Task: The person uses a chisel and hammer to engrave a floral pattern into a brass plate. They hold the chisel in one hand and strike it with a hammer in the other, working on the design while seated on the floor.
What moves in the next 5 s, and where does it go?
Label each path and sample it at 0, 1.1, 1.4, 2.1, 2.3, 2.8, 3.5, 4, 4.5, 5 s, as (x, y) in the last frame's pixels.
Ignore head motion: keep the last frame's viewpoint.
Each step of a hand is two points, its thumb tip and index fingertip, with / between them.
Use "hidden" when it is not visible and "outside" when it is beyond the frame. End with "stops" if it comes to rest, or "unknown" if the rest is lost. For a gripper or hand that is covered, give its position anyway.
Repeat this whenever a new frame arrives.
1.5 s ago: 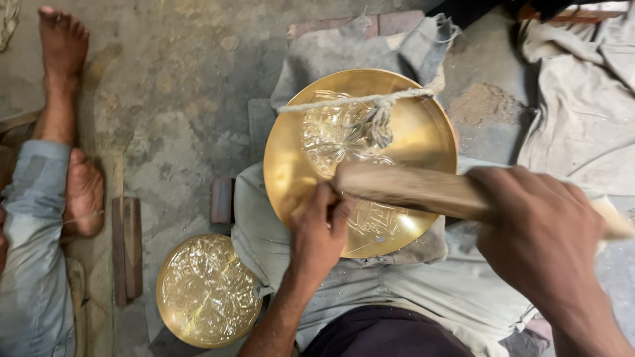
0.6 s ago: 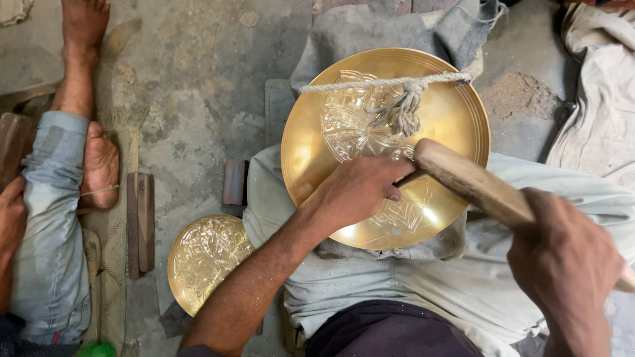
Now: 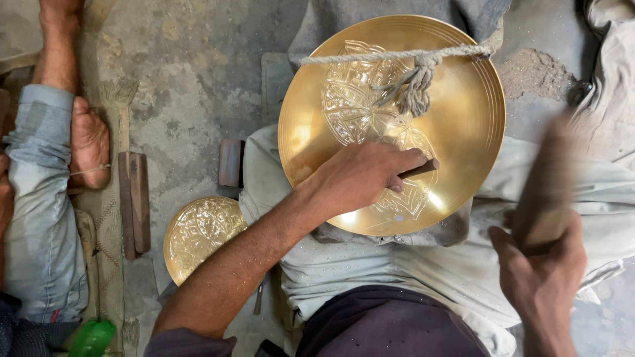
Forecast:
wooden mallet stick: (546, 188) (544, 237) outside (606, 66) (567, 69) (461, 91) (445, 103) (495, 80) (552, 98) (558, 31)
small metal chisel: (417, 170) (286, 203) (345, 150) (417, 131) (409, 131) (369, 159) (368, 183) (382, 145) (429, 137) (409, 116)
left hand: (394, 180)/(417, 165) (305, 207)/(289, 190) (367, 161)/(351, 137) (417, 148)/(418, 119) (411, 146)/(411, 122) (391, 154)/(376, 159) (386, 163)/(370, 168) (404, 151)/(385, 146) (423, 156)/(423, 133) (411, 133)/(406, 110)
right hand: (498, 229)/(531, 208) (514, 255)/(542, 248) (561, 199)/(612, 181) (593, 136)/(620, 71) (593, 96)/(590, 43) (535, 91)/(489, 54) (507, 82)/(445, 38) (567, 79)/(527, 39) (569, 131)/(554, 101) (516, 105)/(571, 51)

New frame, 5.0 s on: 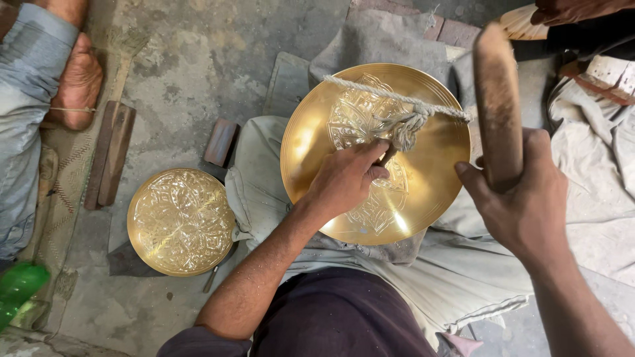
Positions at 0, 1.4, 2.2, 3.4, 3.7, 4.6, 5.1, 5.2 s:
wooden mallet stick: (500, 129) (381, 155) (466, 157) (425, 172) (407, 163) (443, 157) (430, 171) (444, 153)
small metal chisel: (387, 155) (349, 180) (388, 180) (378, 175) (356, 176) (363, 173) (382, 179) (381, 180)
left hand: (385, 168)/(386, 150) (367, 186)/(356, 179) (379, 190)/(385, 175) (377, 185)/(376, 163) (367, 183)/(358, 169) (372, 186)/(365, 166) (378, 193)/(380, 172) (376, 194)/(379, 173)
right hand: (462, 171)/(506, 145) (433, 164)/(429, 155) (439, 207)/(472, 187) (439, 185)/(457, 168) (434, 172)/(441, 157) (442, 204)/(475, 179) (445, 189)/(451, 178) (437, 183)/(455, 163)

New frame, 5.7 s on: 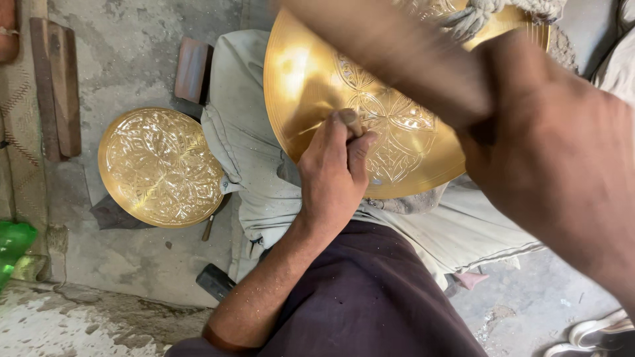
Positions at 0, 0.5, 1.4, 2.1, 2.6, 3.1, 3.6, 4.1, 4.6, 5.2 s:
wooden mallet stick: (427, 60) (399, 98) (499, 83) (515, 168) (475, 110) (469, 113) (464, 67) (457, 111) (544, 114) (552, 76)
small metal chisel: (353, 126) (341, 129) (400, 117) (419, 109) (397, 106) (390, 112) (346, 122) (373, 124) (407, 134) (377, 114)
left hand: (374, 135)/(359, 125) (368, 136)/(351, 127) (396, 135)/(402, 111) (403, 130)/(427, 108) (393, 123)/(397, 94) (391, 127)/(385, 101) (368, 132)/(351, 130) (384, 138)/(371, 123) (378, 142)/(403, 124) (382, 137)/(377, 105)
right hand: (470, 107)/(492, 90) (464, 129)/(466, 85) (494, 146)/(526, 115) (449, 198)/(485, 190) (495, 151)/(535, 120) (482, 145)/(518, 113) (456, 135)/(519, 85) (491, 136)/(504, 92) (457, 168)/(507, 152) (468, 141)/(519, 111)

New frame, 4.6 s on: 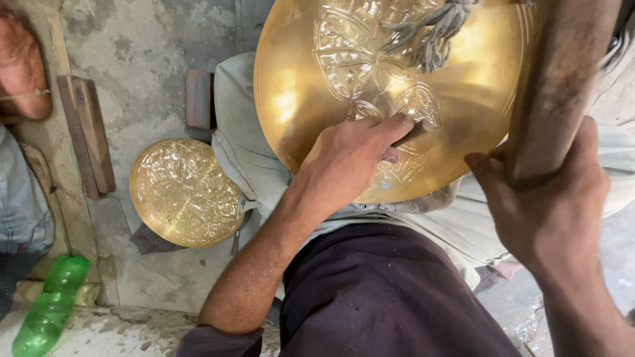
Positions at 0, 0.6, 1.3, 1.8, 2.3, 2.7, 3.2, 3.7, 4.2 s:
wooden mallet stick: (556, 94) (555, 56) (444, 140) (542, 123) (559, 127) (571, 157) (536, 155) (572, 162) (525, 157)
small metal chisel: (411, 134) (376, 120) (340, 173) (235, 107) (310, 161) (407, 97) (425, 119) (435, 127) (405, 124)
left hand: (383, 146)/(405, 124) (385, 141)/(374, 111) (367, 142)/(353, 139) (264, 118)/(246, 111) (337, 158)/(319, 132) (418, 120)/(409, 90) (424, 129)/(442, 106) (410, 131)/(439, 124) (407, 135)/(415, 111)
right hand: (468, 164)/(521, 139) (473, 136)/(525, 97) (498, 151)/(500, 119) (472, 161)/(502, 153) (493, 163)/(531, 151) (529, 195)/(588, 168) (577, 197)/(588, 152) (520, 195)/(561, 177) (558, 200)/(568, 156)

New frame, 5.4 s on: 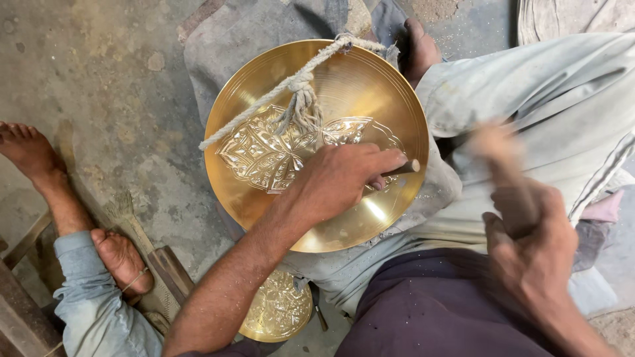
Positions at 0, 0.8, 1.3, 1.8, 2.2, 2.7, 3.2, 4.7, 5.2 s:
wooden mallet stick: (509, 188) (542, 119) (528, 126) (498, 224) (547, 212) (498, 202) (484, 130) (513, 68) (538, 126)
small metal chisel: (401, 169) (362, 153) (381, 164) (411, 198) (390, 163) (406, 182) (365, 161) (352, 155) (364, 160)
left hand: (375, 170)/(399, 163) (373, 172)/(362, 150) (366, 176)/(379, 158) (390, 193)/(405, 193) (376, 176)/(399, 155) (389, 179)/(396, 175) (360, 175)/(364, 155) (365, 169)/(351, 151) (367, 173)/(363, 142)
right hand: (493, 217)/(520, 186) (529, 160)/(556, 124) (509, 178)/(531, 141) (512, 249)/(522, 221) (528, 239)/(560, 221) (518, 218)/(525, 192) (523, 160)/(498, 127) (521, 116)/(487, 82) (536, 177)/(538, 155)

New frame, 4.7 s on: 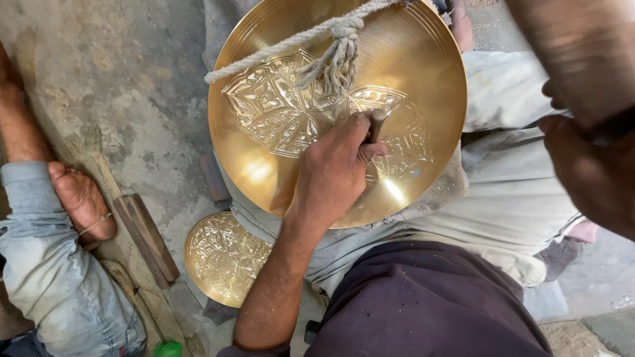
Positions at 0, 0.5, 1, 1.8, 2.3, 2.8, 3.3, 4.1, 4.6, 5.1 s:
wooden mallet stick: (585, 60) (573, 134) (571, 116) (599, 126) (581, 142) (562, 121) (541, 96) (550, 29) outside outside
small metal chisel: (375, 127) (387, 134) (400, 144) (350, 131) (70, 304) (135, 272) (196, 241) (390, 108) (353, 136) (333, 140)
left hand: (385, 144)/(375, 122) (387, 149)/(391, 114) (382, 158)/(400, 136) (373, 148)/(357, 128) (103, 285)/(77, 304) (102, 344)/(95, 351) (206, 240)/(201, 235) (382, 128)/(380, 93) (360, 153)/(348, 130) (355, 151)/(334, 135)
right hand: (572, 117)/(551, 70) (554, 186)/(565, 164) (533, 157)/(554, 130) (551, 158)/(562, 140) (535, 124)/(560, 120) (489, 119)/(499, 118) (500, 131)/(517, 112) (622, 73)/outside (580, 56)/(548, 28) (599, 80)/(581, 42)

